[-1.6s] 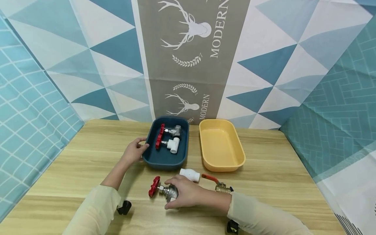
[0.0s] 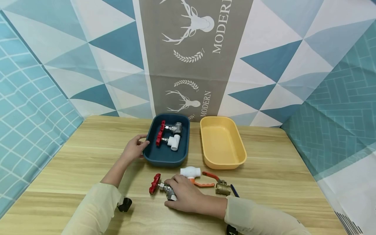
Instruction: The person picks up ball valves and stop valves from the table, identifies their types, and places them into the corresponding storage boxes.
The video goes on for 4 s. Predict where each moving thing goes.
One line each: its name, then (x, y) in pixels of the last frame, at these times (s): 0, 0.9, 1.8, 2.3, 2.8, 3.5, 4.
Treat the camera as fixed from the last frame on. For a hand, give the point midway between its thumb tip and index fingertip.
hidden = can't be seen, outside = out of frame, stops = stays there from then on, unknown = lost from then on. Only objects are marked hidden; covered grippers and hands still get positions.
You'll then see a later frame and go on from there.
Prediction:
large silver stop valve with red handwheel: (165, 188) (165, 188) (167, 182) (167, 180) (169, 173) (169, 163) (170, 159)
right hand: (161, 195) (162, 195) (162, 189) (164, 186) (165, 179) (165, 168) (166, 164)

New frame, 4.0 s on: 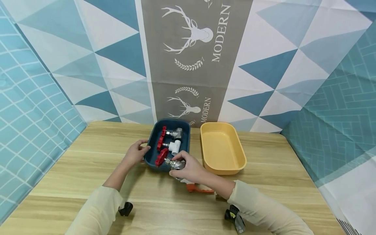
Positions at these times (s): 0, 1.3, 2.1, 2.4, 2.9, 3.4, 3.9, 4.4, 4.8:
large silver stop valve with red handwheel: (170, 163) (168, 157) (168, 154) (166, 154) (166, 153) (165, 152) (163, 152) stops
right hand: (167, 168) (165, 162) (163, 158) (162, 158) (162, 157) (161, 157) (159, 157) stops

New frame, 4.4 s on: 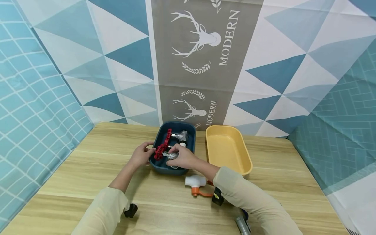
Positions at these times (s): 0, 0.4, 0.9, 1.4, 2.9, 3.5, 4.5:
right hand: (164, 159) (163, 159) (162, 160) (161, 161) (163, 164) (165, 164) (170, 165)

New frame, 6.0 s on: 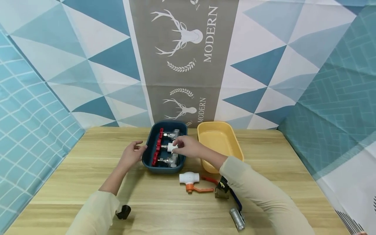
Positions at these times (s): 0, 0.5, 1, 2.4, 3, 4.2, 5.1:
left hand: (140, 144) (137, 142) (145, 144) (175, 157) (183, 165) (194, 175) (195, 182)
right hand: (169, 149) (176, 145) (186, 142) (224, 138) (230, 140) (233, 145) (233, 145)

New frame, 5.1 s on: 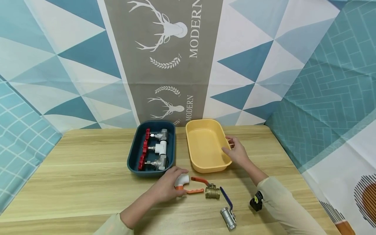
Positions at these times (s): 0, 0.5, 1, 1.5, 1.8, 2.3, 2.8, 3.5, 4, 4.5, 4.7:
white ball valve with orange lever: (182, 183) (181, 183) (183, 183) (181, 184) (181, 182) (181, 180) (182, 177) (183, 168) (187, 161) (190, 156) (190, 153)
left hand: (184, 184) (182, 186) (180, 186) (180, 188) (181, 187) (181, 185) (182, 180) (184, 170) (189, 164) (191, 158) (192, 155)

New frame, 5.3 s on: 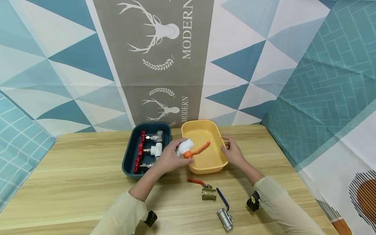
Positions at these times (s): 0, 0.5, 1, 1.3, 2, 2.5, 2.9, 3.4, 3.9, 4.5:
white ball valve with orange lever: (186, 149) (187, 145) (187, 141) (188, 139) (189, 136) (192, 133) (195, 132) stops
left hand: (187, 150) (187, 146) (187, 142) (188, 141) (189, 136) (192, 133) (196, 132) stops

